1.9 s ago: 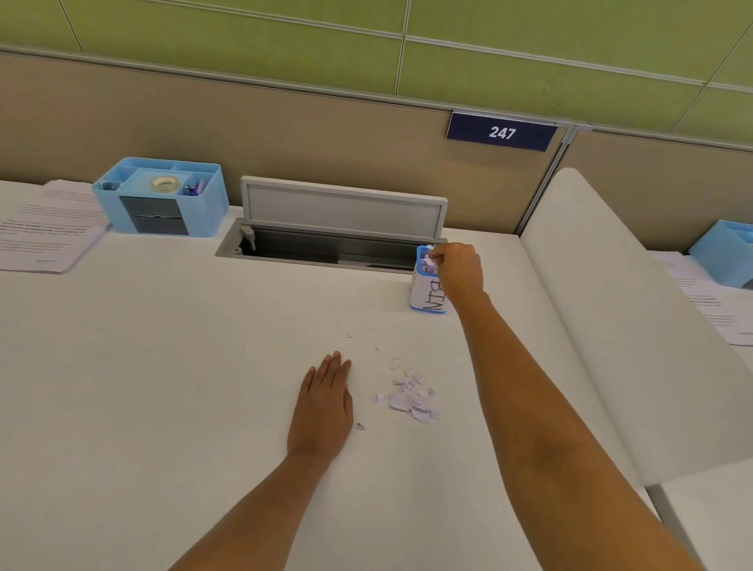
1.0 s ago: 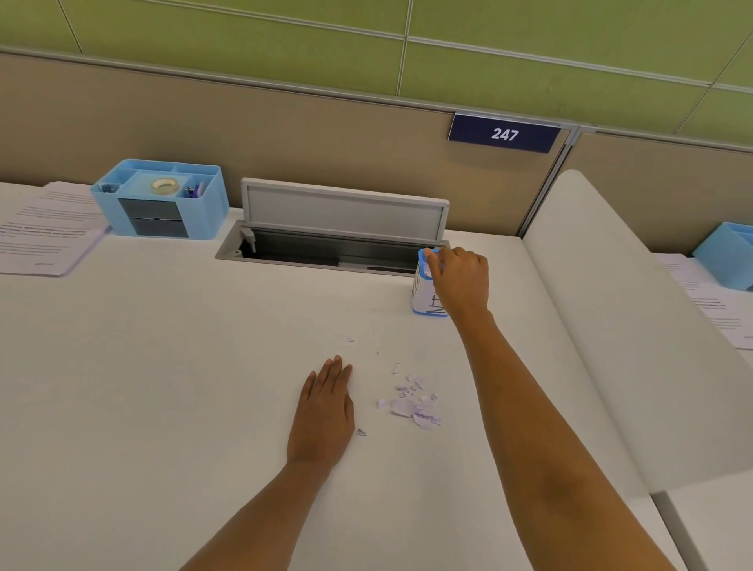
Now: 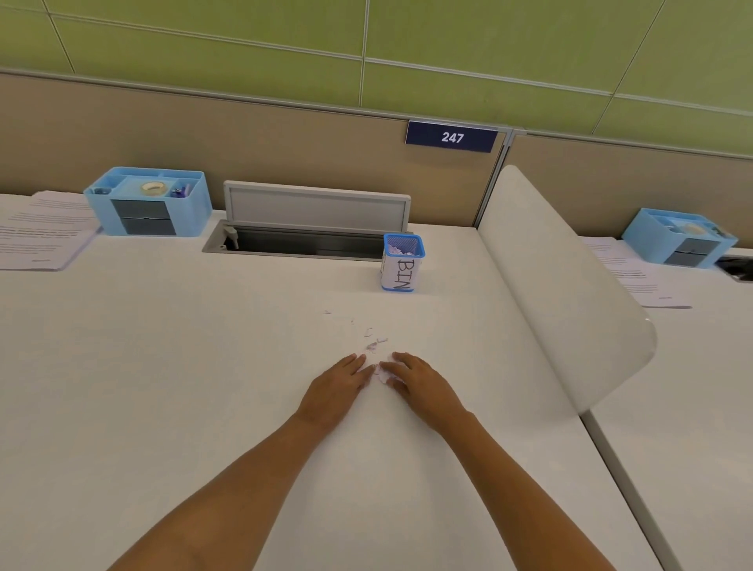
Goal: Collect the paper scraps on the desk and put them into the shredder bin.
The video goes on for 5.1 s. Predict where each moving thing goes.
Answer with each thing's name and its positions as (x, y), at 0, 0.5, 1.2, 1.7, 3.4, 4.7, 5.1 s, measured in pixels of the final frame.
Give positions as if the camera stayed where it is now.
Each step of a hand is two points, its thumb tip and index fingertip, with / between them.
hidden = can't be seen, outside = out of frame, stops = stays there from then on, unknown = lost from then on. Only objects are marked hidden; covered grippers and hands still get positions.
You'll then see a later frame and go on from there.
pile of torn paper scraps: (381, 371) (397, 370) (417, 233) (410, 234) (404, 248) stops
left hand: (368, 375)/(377, 367) (352, 364)/(359, 359) (412, 235)/(405, 236) (398, 223)/(393, 219) (343, 397)/(342, 383) (339, 371)/(348, 364) (344, 361)/(355, 355)
right hand: (389, 378)/(383, 361) (408, 361)/(399, 356) (430, 226)/(429, 225) (419, 229)/(418, 229) (384, 402)/(381, 382) (375, 379)/(371, 371) (380, 415)/(382, 399)

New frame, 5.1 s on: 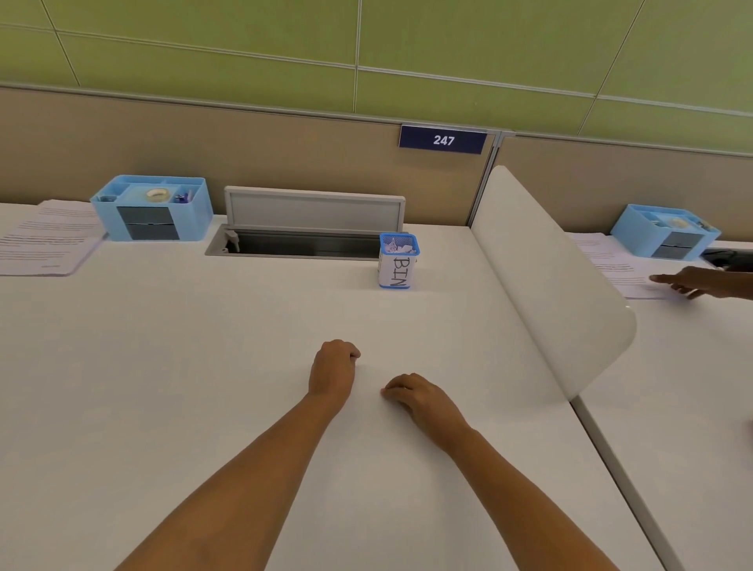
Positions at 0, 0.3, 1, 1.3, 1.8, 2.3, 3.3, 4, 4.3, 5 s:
left hand: (344, 354)/(355, 349) (349, 343)/(358, 339) (394, 229)/(390, 233) (399, 222)/(395, 227) (402, 232)/(401, 224) (392, 239)/(390, 238) (333, 381)/(328, 375) (332, 375)/(324, 354) (333, 377)/(326, 348) (333, 346)/(332, 353)
right hand: (380, 403)/(381, 389) (409, 367)/(402, 361) (408, 233)/(408, 234) (411, 225)/(407, 225) (415, 224)/(415, 221) (391, 294)/(381, 286) (354, 380)/(368, 353) (365, 384)/(359, 382) (364, 369)/(356, 366) (410, 254)/(416, 255)

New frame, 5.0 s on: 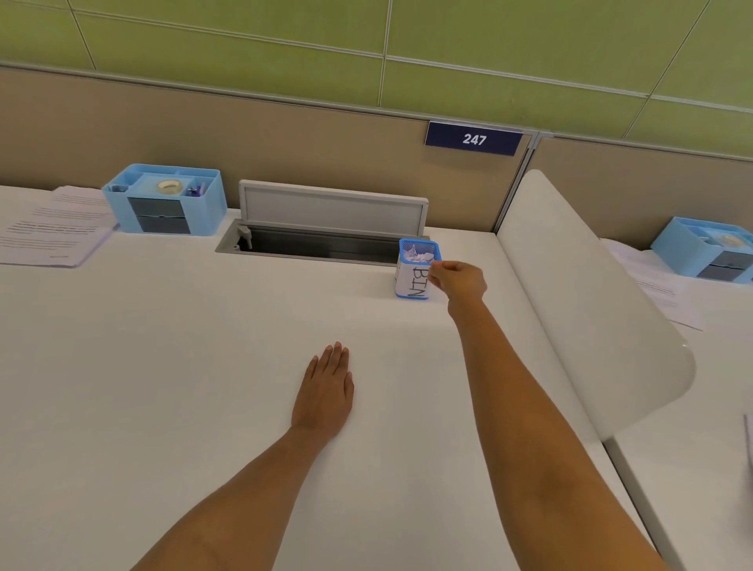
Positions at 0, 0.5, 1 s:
left hand: (342, 363)/(341, 367) (346, 338)/(349, 344) (348, 338)/(350, 342)
right hand: (431, 265)/(438, 267) (421, 240)/(430, 243) (424, 242)/(432, 244)

